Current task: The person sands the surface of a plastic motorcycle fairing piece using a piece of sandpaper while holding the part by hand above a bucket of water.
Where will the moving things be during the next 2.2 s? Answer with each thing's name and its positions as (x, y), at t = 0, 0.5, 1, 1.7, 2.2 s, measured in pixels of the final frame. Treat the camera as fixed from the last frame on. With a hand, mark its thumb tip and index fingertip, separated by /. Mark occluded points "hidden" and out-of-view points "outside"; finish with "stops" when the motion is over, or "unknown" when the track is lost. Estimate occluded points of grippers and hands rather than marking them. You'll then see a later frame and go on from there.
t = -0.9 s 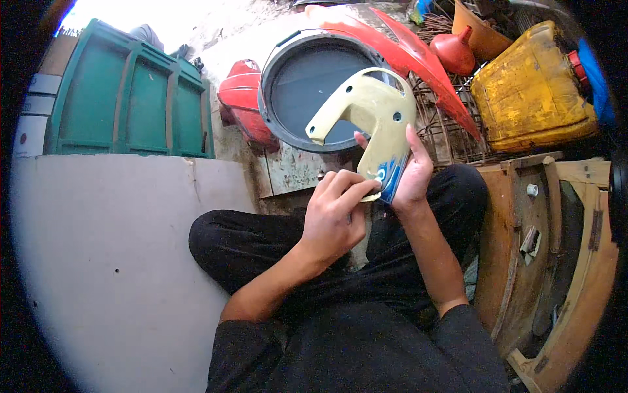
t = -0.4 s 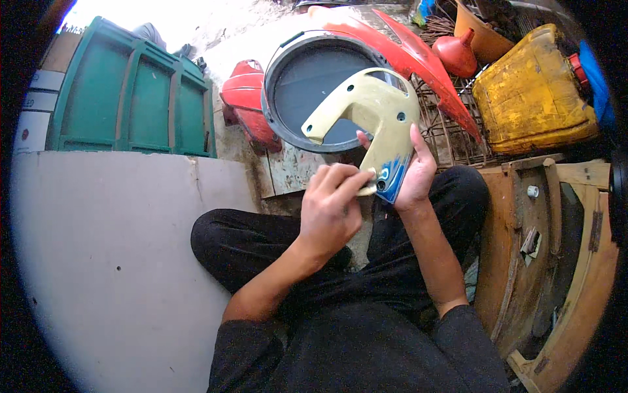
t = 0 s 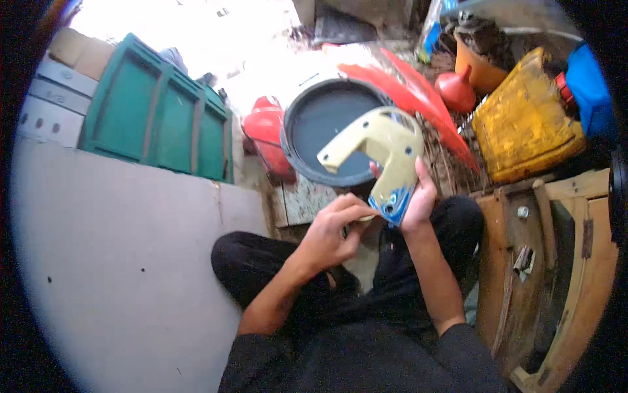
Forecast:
cream plastic fairing piece with blue decal: (391, 145) (393, 136) (390, 94) (405, 113) (403, 114)
left hand: (355, 227)/(375, 213) (347, 243)/(349, 235) (341, 220)/(338, 215) (326, 198)/(324, 193) (335, 193)/(335, 189)
right hand: (422, 156)/(400, 142) (420, 146)/(399, 137) (425, 99)/(396, 90) (435, 107)/(409, 100) (429, 109)/(407, 103)

